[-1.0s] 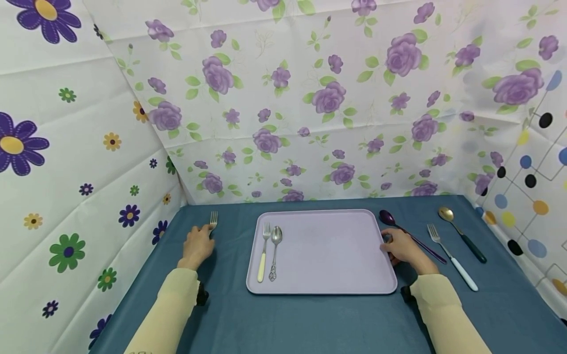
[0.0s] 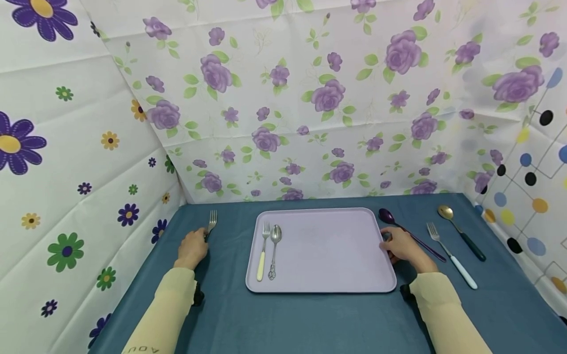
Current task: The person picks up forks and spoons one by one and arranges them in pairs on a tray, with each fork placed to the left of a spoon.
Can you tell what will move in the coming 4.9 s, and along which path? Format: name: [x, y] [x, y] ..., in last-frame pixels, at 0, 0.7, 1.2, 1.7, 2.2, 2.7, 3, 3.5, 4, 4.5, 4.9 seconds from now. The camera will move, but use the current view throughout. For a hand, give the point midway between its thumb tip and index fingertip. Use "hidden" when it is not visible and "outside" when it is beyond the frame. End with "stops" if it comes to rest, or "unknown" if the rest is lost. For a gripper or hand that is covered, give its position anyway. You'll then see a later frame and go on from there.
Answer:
fork with dark green handle: [208, 232] [208, 231] [214, 228] [219, 227] [230, 226] [232, 226] [236, 225] [242, 225] [248, 226] [252, 225] [253, 225]
left hand: [205, 237] [206, 235] [213, 230] [219, 228] [230, 223] [232, 223] [235, 223] [243, 223] [249, 222] [252, 222] [254, 221]

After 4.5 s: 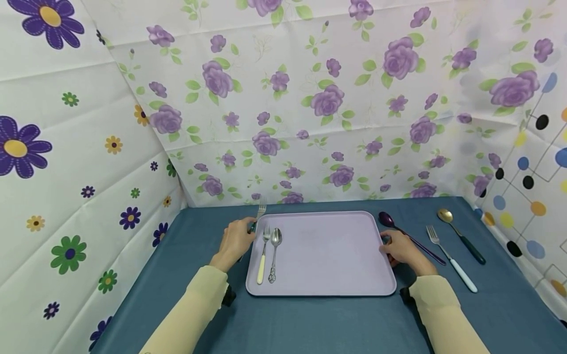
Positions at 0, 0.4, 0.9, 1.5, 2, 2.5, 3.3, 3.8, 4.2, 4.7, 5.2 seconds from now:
fork with dark green handle: [252, 228] [253, 228] [256, 228] [261, 228] [271, 228] [275, 230] [278, 234] [283, 236] [289, 241] [294, 244] [297, 246]
left hand: [253, 225] [254, 224] [256, 225] [261, 224] [271, 225] [274, 228] [278, 230] [282, 234] [288, 238] [292, 240] [295, 242]

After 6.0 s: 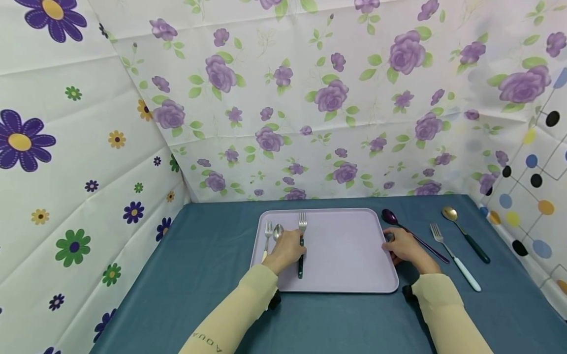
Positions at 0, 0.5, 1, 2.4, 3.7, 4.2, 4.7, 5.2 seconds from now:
left hand: [299, 243] [298, 244] [300, 243] [292, 227] [271, 220] [262, 222] [258, 228] [256, 231]

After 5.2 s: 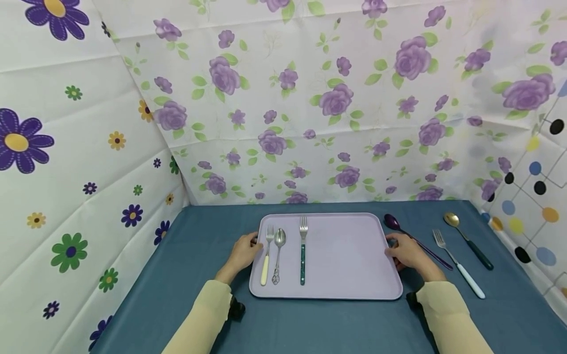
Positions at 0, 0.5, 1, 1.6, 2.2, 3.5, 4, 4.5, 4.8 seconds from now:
right hand: [380, 243] [380, 244] [380, 244] [380, 244] [387, 237] [403, 228] [409, 227] [403, 228] [400, 228]

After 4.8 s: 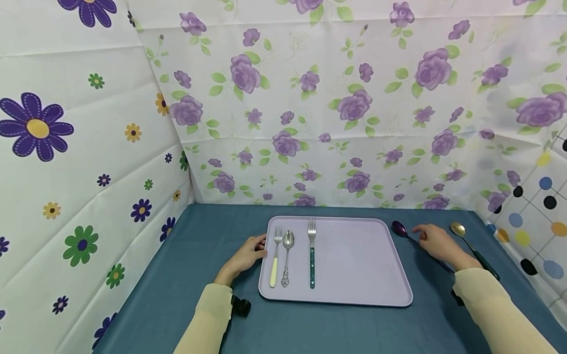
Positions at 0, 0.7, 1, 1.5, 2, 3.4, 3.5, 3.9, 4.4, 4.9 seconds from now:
long purple spoon: [423, 248] [420, 245] [419, 245] [417, 246] [416, 246] [415, 246] stops
right hand: [409, 234] [407, 236] [406, 238] [406, 239] [404, 239] [402, 233] [401, 233] [400, 232] stops

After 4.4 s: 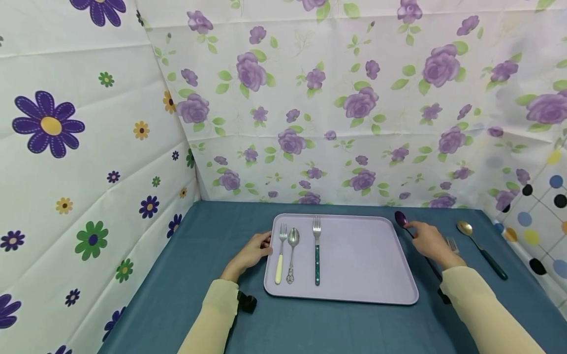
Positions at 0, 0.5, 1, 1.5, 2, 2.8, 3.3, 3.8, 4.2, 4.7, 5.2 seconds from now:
long purple spoon: [419, 244] [417, 243] [411, 243] [405, 243] [397, 244] [387, 245] [377, 245] [368, 244] [360, 245] [355, 245] [349, 246]
right hand: [404, 231] [401, 229] [394, 228] [388, 227] [380, 228] [371, 229] [363, 230] [354, 231] [348, 231] [343, 232] [339, 233]

